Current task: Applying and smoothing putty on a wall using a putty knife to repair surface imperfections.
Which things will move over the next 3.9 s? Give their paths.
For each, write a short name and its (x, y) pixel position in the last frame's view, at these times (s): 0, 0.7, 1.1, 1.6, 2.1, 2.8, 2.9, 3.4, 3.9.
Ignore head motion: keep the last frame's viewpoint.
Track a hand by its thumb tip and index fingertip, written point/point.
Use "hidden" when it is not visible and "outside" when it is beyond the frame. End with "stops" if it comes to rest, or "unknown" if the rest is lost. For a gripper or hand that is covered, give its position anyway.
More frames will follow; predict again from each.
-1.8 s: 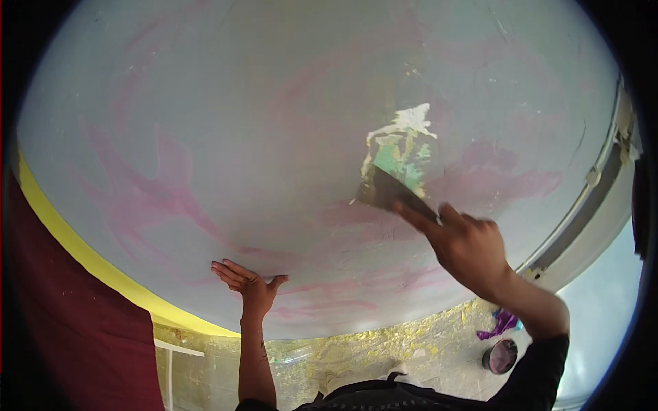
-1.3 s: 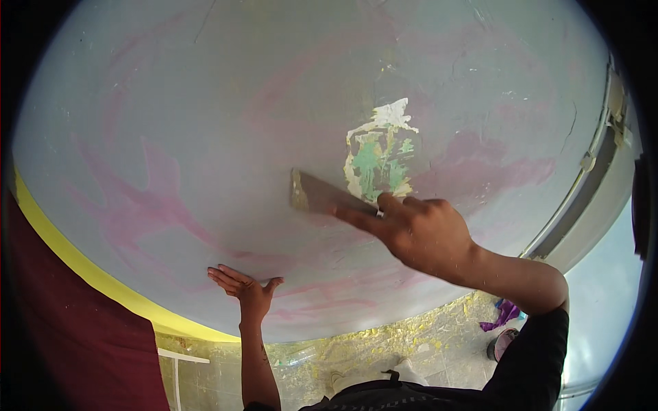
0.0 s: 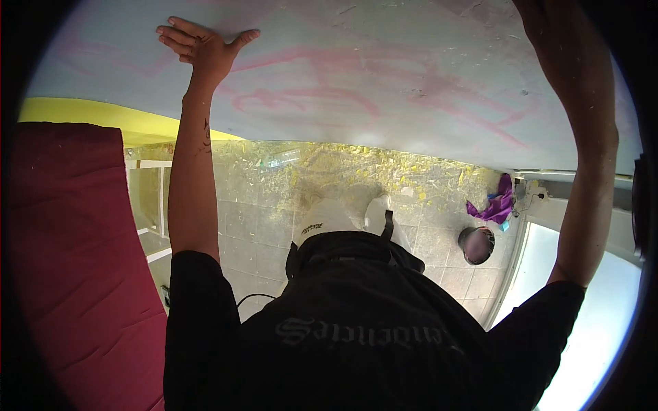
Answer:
putty knife with yellow handle: hidden outside (475, 5) (516, 149) (509, 145) (539, 82) (545, 64) (554, 3) (576, 56)
left hand: (259, 33)/(170, 26) outside outside outside outside unknown
right hand: outside (476, 44)/outside (480, 51)/outside (518, 166)/(511, 140) (512, 167)/(507, 139) (524, 132)/(544, 93) (527, 116)/(553, 76) (543, 55)/(567, 13) (554, 89)/(576, 57)

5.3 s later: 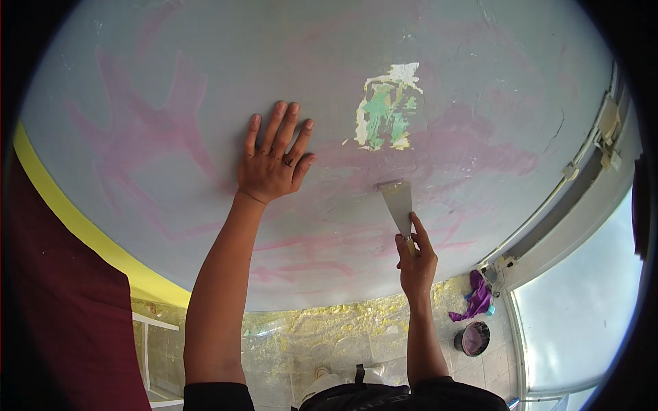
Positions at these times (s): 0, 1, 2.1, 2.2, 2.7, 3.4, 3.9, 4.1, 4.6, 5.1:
putty knife with yellow handle: (403, 219) (388, 126) (396, 169) (401, 155) (400, 171) (408, 156) (417, 133) (408, 152) (408, 160) (409, 152)
right hand: (400, 239)/(411, 215) (387, 154)/(387, 122) (396, 186)/(401, 157) (396, 178)/(400, 149) (396, 191)/(400, 162) (406, 187)/(411, 158) (412, 163)/(418, 135) (404, 178)/(408, 150) (408, 185)/(412, 157) (408, 179)/(413, 151)

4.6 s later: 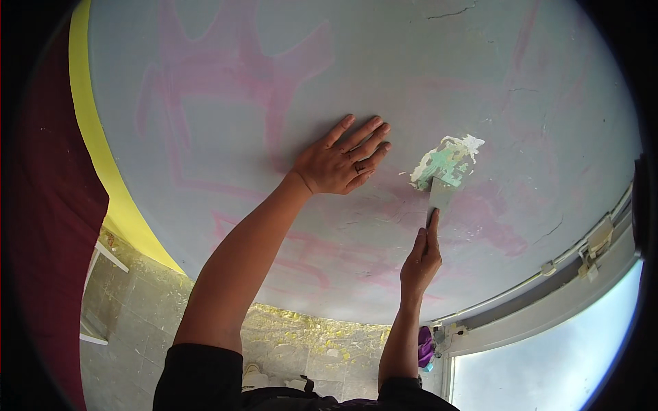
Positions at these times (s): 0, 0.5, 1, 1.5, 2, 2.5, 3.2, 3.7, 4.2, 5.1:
putty knife with yellow handle: (435, 208) (439, 202) (436, 197) (432, 199) (432, 199) (442, 198) (438, 188) (427, 206) (444, 199) (478, 194)
right hand: (426, 228)/(439, 207) (429, 224)/(442, 203) (425, 221)/(438, 199) (421, 224)/(435, 202) (423, 223)/(436, 203) (429, 223)/(442, 201) (425, 213)/(439, 189) (416, 228)/(430, 205) (436, 223)/(446, 199) (492, 218)/(480, 194)

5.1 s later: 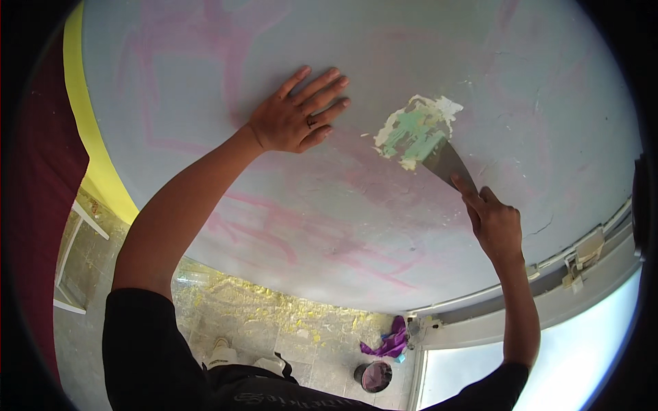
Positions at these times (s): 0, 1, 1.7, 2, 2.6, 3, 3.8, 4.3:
putty knife with yellow handle: (460, 177) (445, 170) (453, 181) (447, 171) (449, 176) (444, 171) (418, 167) (416, 164)
left hand: (329, 129)/(349, 101) (430, 202)/(455, 173) (468, 190)/(467, 186) (458, 181)/(457, 181) (467, 180)/(461, 180) (458, 180)/(454, 183) (437, 173)/(429, 177) (433, 174)/(423, 177)
right hand: (474, 205)/(461, 177) (448, 197)/(450, 168) (554, 246)/(561, 207) (532, 240)/(545, 199) (540, 256)/(553, 211) (533, 236)/(531, 191) (529, 269)/(533, 229) (525, 264)/(524, 228)

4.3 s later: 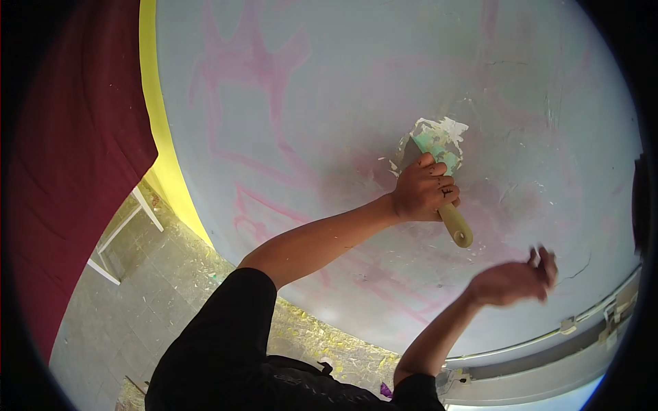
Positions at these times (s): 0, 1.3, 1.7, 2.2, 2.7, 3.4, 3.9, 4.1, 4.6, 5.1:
putty knife with yellow handle: (433, 189) (447, 193) (446, 182) (430, 183) (459, 178) (460, 177) (456, 175) (448, 172) (436, 158) (453, 168)
left hand: (451, 200)/(439, 201) (466, 205)/(456, 203) (465, 198)/(458, 195) (449, 200)/(441, 195) (476, 202)/(471, 197) (463, 210)/(469, 199) (459, 203)/(467, 193) (451, 201)/(459, 192) (444, 186)/(451, 175) (460, 196)/(462, 185)
right hand: (543, 300)/(546, 258) (540, 355)/(561, 310) (544, 318)/(548, 281) (546, 310)/(551, 273) (526, 211)/(521, 202) (549, 276)/(557, 225) (565, 288)/(571, 237) (551, 287)/(558, 237) (532, 276)/(541, 219) (546, 288)/(560, 235)

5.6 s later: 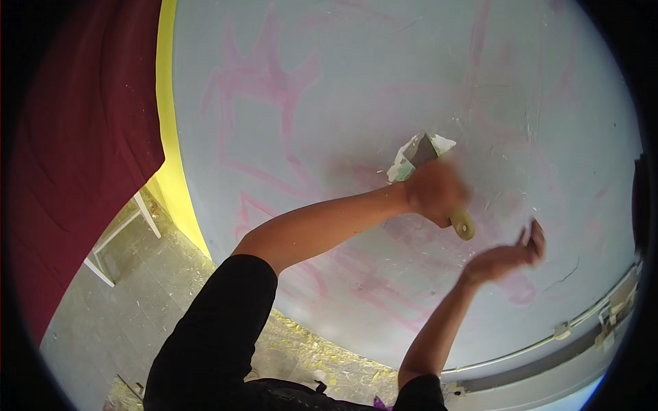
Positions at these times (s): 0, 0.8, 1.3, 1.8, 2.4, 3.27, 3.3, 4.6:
putty knife with yellow handle: (442, 185) (437, 175) (443, 186) (420, 173) (409, 240) (414, 199) stops
left hand: (448, 211)/(451, 200) (437, 202)/(446, 192) (442, 214)/(449, 204) (424, 204)/(431, 194) (392, 207)/(427, 203) (389, 103)/(416, 84) (388, 103)/(414, 83) (380, 100)/(393, 71)
right hand: (532, 258)/(534, 229) (488, 221)/(494, 196) (539, 313)/(557, 270) (475, 226)/(477, 218) (419, 266)/(417, 248) (395, 231)/(415, 204) (394, 228)/(414, 200) (395, 221)/(411, 198)

